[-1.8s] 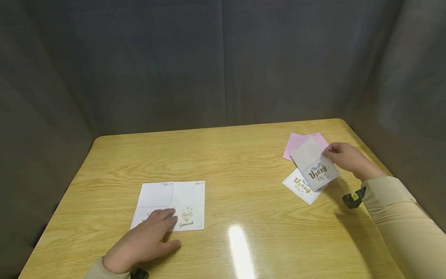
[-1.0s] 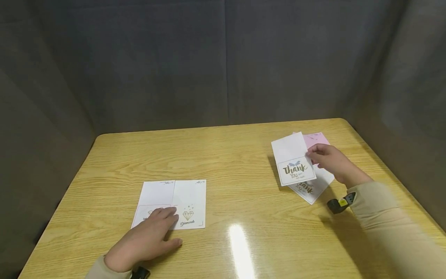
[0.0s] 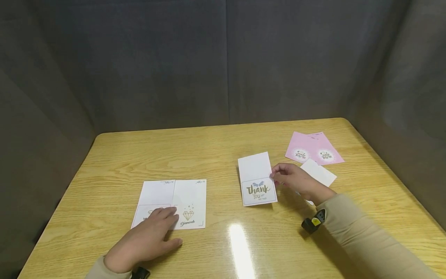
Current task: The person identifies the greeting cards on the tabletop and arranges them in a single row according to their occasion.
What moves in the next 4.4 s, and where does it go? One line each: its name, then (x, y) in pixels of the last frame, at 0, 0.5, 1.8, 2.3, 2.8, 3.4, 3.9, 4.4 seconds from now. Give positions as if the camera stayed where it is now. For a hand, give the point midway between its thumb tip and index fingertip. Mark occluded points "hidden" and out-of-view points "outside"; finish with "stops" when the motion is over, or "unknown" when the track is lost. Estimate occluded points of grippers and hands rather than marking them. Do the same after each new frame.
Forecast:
white Thank You card with blue bow: (256, 179) (245, 186) (230, 192) (230, 195) (227, 198) (225, 199) stops
right hand: (269, 174) (258, 181) (246, 188) (245, 190) (243, 192) stops

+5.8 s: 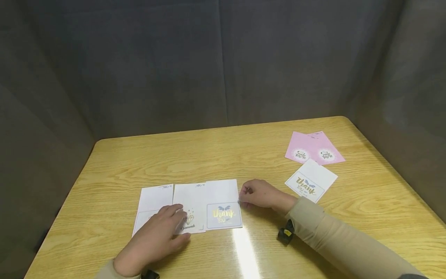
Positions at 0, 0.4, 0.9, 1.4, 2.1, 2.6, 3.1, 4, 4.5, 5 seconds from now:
white Thank You card with blue bow: (311, 180) (311, 180) (311, 180) (311, 180) (311, 182) (317, 183) (324, 186) (342, 192) hidden hidden
left hand: (191, 222) (209, 219) unknown
right hand: (241, 196) (248, 191) (268, 183) (292, 177) (313, 175) (315, 176) (320, 176) (331, 181) unknown

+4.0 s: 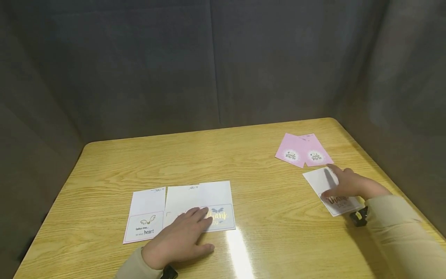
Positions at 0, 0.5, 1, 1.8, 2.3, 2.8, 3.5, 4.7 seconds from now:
white Thank You card with blue bow: (332, 191) hidden hidden (302, 175) (288, 182) (275, 189) (265, 194) (251, 199)

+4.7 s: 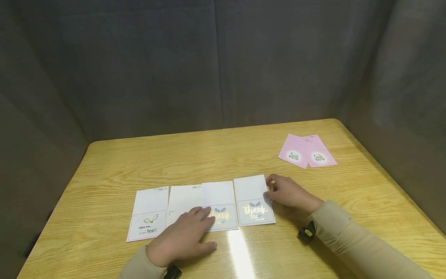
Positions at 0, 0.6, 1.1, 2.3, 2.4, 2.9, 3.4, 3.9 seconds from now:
left hand: (217, 227) (217, 228) (218, 228) (238, 228) stops
right hand: (264, 187) (262, 188) (261, 189) (261, 189) (261, 188) (261, 189) (265, 181) (292, 153)

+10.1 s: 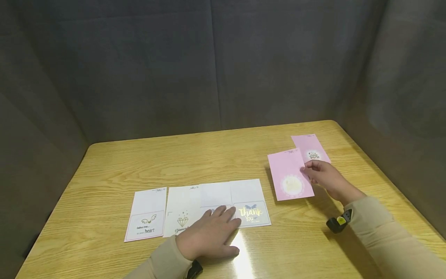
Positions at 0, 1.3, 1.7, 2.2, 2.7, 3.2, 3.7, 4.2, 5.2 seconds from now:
pink greeting card with white circle: (291, 174) (284, 191) (283, 193) (282, 195) stops
right hand: (297, 168) (293, 185) (292, 186) (291, 189) stops

